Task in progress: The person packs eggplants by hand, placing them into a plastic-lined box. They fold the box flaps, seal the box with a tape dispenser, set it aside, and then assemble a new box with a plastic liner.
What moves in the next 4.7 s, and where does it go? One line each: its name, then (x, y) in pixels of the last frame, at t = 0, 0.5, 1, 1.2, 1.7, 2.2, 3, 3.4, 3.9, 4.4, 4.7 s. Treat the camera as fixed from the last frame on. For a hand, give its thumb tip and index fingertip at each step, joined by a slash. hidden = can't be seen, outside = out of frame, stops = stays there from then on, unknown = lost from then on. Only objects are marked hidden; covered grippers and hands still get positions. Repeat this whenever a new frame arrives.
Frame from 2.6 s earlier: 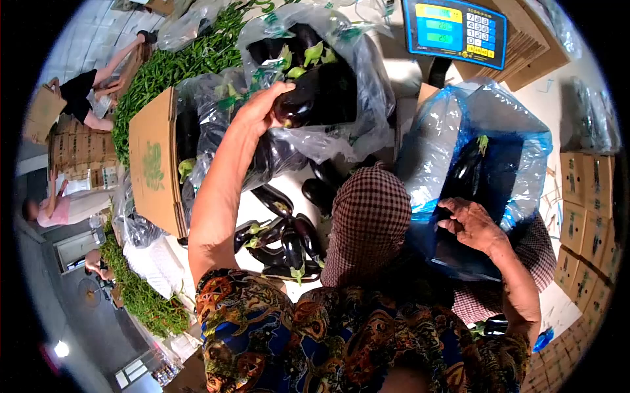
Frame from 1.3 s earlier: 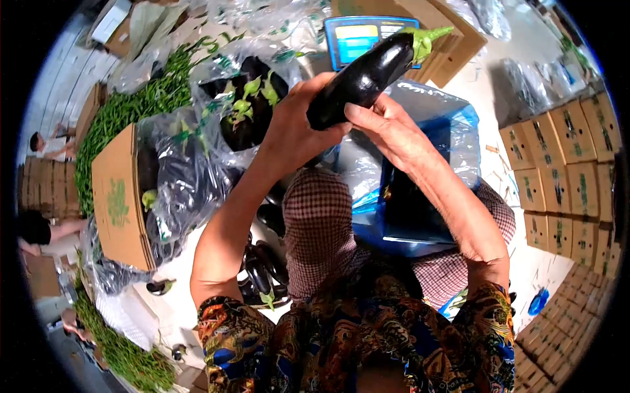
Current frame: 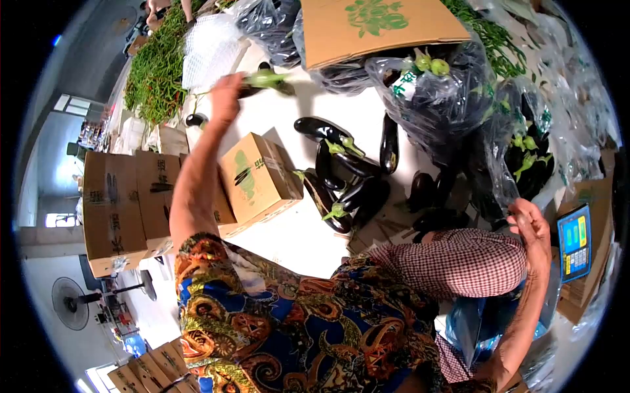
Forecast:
long purple eggplant: hidden hidden (546, 185) (538, 179) (546, 163) (576, 213) (529, 332) (500, 325) (497, 330) (507, 329) (512, 336)
left hand: (234, 90)/(243, 76) (296, 145)/(299, 137) (527, 179)/(530, 168) (536, 194)/(526, 173) (545, 143)/(547, 154) (591, 180)/(581, 211) (542, 324)/(523, 326) (509, 330)/(503, 321) (500, 335)/(506, 316) (494, 334)/(508, 323) (502, 344)/(513, 333)
right hand: (520, 215)/(516, 201) (525, 231)/(524, 221) (515, 287)/(516, 280) (515, 286)/(517, 278) (511, 289)/(513, 282) (518, 302)/(520, 292) (525, 352)/(526, 344) (514, 346)/(516, 342) (507, 346)/(510, 342) (507, 340)/(511, 336) (527, 324)/(525, 322)

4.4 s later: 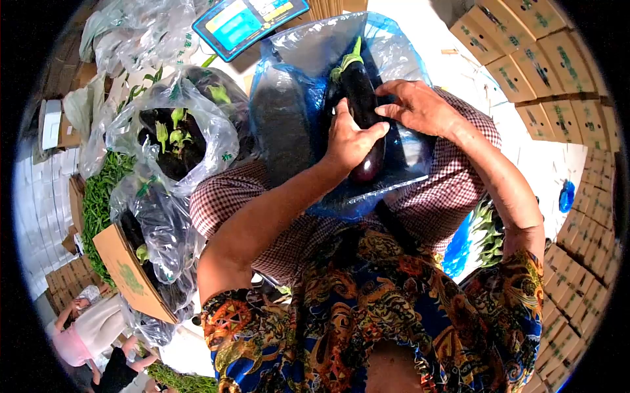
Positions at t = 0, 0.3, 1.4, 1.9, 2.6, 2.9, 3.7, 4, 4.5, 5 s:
long purple eggplant: (362, 116) (369, 106) (363, 119) (341, 126) (341, 106) (346, 108) (357, 100) (356, 110) (353, 113) (363, 105)
left hand: (380, 125)/(365, 101) (387, 120)/(371, 96) (315, 81)/(330, 51) (338, 77)/(321, 67) (343, 68)/(323, 52) (360, 76)/(348, 51) (359, 150)/(374, 143) (359, 164)/(354, 150) (356, 168)/(351, 165) (356, 165)/(352, 165)
right hand: (381, 109)/(383, 92) (342, 84)/(359, 68) (337, 106)/(328, 92) (319, 111)/(320, 101) (350, 87)/(347, 83) (363, 91)/(364, 88) (375, 107)/(368, 93) (375, 85)/(373, 61) (378, 23)/(377, 23) (371, 22)/(370, 29)

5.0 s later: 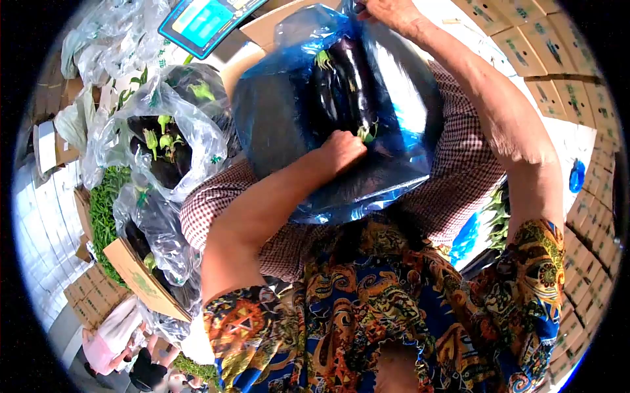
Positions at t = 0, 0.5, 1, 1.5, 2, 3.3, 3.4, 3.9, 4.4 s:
long purple eggplant: (358, 86) (345, 71) (352, 80) (351, 97) (352, 96) (346, 75) stops
slender dark eggplant: (330, 93) (330, 93) (327, 115) (324, 113) (326, 114) (309, 88) stops
long scarred eggplant: hidden hidden hidden hidden hidden (132, 138) (132, 138) (118, 161) (136, 78)
left hand: (355, 153)/(351, 153) (355, 96)/(339, 80) (339, 73)/(323, 62) (329, 92)/(304, 59) (338, 92)/(311, 76) (153, 133)/(147, 146) (150, 135)/(145, 146) (131, 230)/(144, 195) (146, 159)/(183, 137)
right hand: outside/(357, 2) outside outside (345, 59)/(332, 50) (345, 60)/(328, 47) (222, 17)/(228, 11) (227, 27)/(233, 22) (221, 125)/(213, 113) (184, 83)/(181, 27)

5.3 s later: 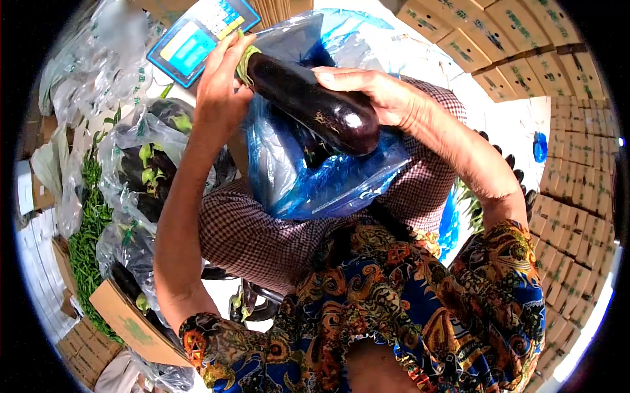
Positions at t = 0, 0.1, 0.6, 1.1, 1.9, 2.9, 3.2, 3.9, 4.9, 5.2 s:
long scarred eggplant: (313, 100) (314, 103) (317, 126) (290, 133) (288, 155) (295, 138) stops
plump purple eggplant: hidden hidden hidden hidden hidden hidden hidden (209, 179) (329, 131) (290, 117)
blue plastic box liner: (330, 133) (330, 133) (319, 126) (324, 127) (316, 135) (291, 132) (313, 129) stops
left hand: (247, 76)/(255, 34) (249, 76)/(243, 38) (252, 110)/(235, 85) (235, 92)/(231, 97) (157, 186)/(169, 183) (245, 230)/(235, 222) (243, 243)/(231, 236) (162, 165)/(167, 145) (328, 112)/(320, 105) (246, 100)/(261, 64)
right hand: (319, 75)/(299, 85) (319, 84)/(299, 89) (305, 133)/(309, 123) (285, 149)/(307, 110) (288, 169)/(304, 155) (298, 63)/(296, 55) (347, 137)/(336, 129) (370, 115)/(348, 93) (363, 117)/(342, 97) (358, 110)/(345, 95)

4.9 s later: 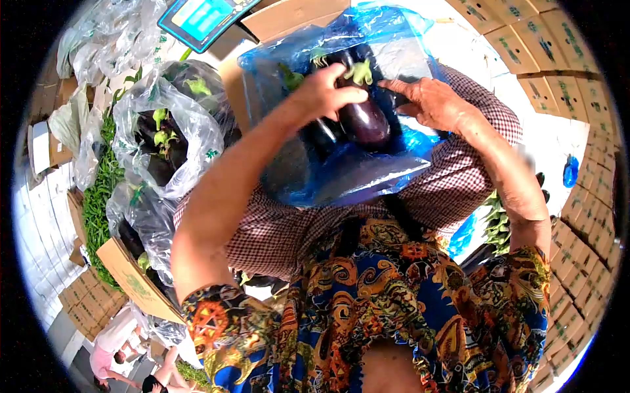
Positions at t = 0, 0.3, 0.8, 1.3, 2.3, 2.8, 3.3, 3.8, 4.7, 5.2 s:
plump purple eggplant: (362, 113) (317, 98) (195, 237) (270, 225) (280, 214) (260, 215) (260, 215) hidden hidden hidden
short glossy eggplant: hidden hidden hidden hidden hidden hidden (160, 144) (142, 137) (249, 60) (330, 139)
blue plastic box liner: (343, 110) (343, 110) (343, 110) (343, 110) (343, 110) (347, 119) (356, 112) stops
left hand: (363, 95)/(356, 84) (260, 80)/(285, 34) (183, 246)/(167, 220) (256, 221)/(247, 218) (265, 222)/(262, 224) (173, 221)/(171, 217) (168, 134)/(148, 132) (130, 148)/(137, 148) (144, 57)/(179, 63) (336, 107)/(324, 96)
right hand: (403, 106)/(382, 80) (399, 99)/(386, 78) (397, 119)/(387, 109) (388, 134)/(372, 122) (410, 126)/(391, 115) (361, 58)/(338, 26) (350, 25)/(338, 3) (335, 28)/(324, 14) (262, 21)/(234, 51) (395, 72)/(384, 32)

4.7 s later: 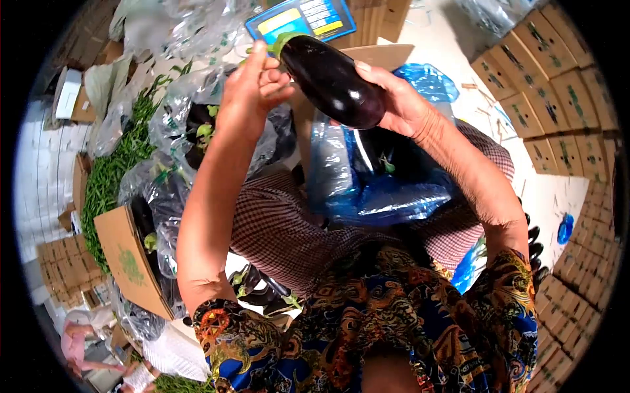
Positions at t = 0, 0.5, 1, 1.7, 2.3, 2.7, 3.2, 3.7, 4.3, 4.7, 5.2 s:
short glossy eggplant: (332, 83) (362, 158) (394, 151) (401, 146) stops
large blemished eggplant: hidden hidden hidden hidden hidden hidden hidden (193, 116) (206, 115) (205, 92) (376, 33)
blue plastic box liner: (379, 152) (379, 152) (384, 151) (386, 142) (383, 147) stops
left hand: (258, 46)/(274, 65) (382, 130)/(369, 125) (408, 142)/(391, 129) (388, 165)/(385, 150) (383, 147)/(383, 131) (215, 144)/(218, 139) (238, 92)/(237, 89) (219, 102)/(220, 97) (204, 118)/(212, 119) (168, 186)/(198, 175) (250, 76)/(277, 78)
right hand: (361, 61)/(326, 73) (418, 120)/(416, 88) (401, 82)/(401, 81) (453, 80)/(453, 74) (444, 80)/(445, 65) (410, 93)/(408, 87) (305, 113)/(304, 102) (250, 87)/(256, 82) (254, 102)/(255, 106) (258, 53)/(237, 83) (392, 70)/(393, 19)

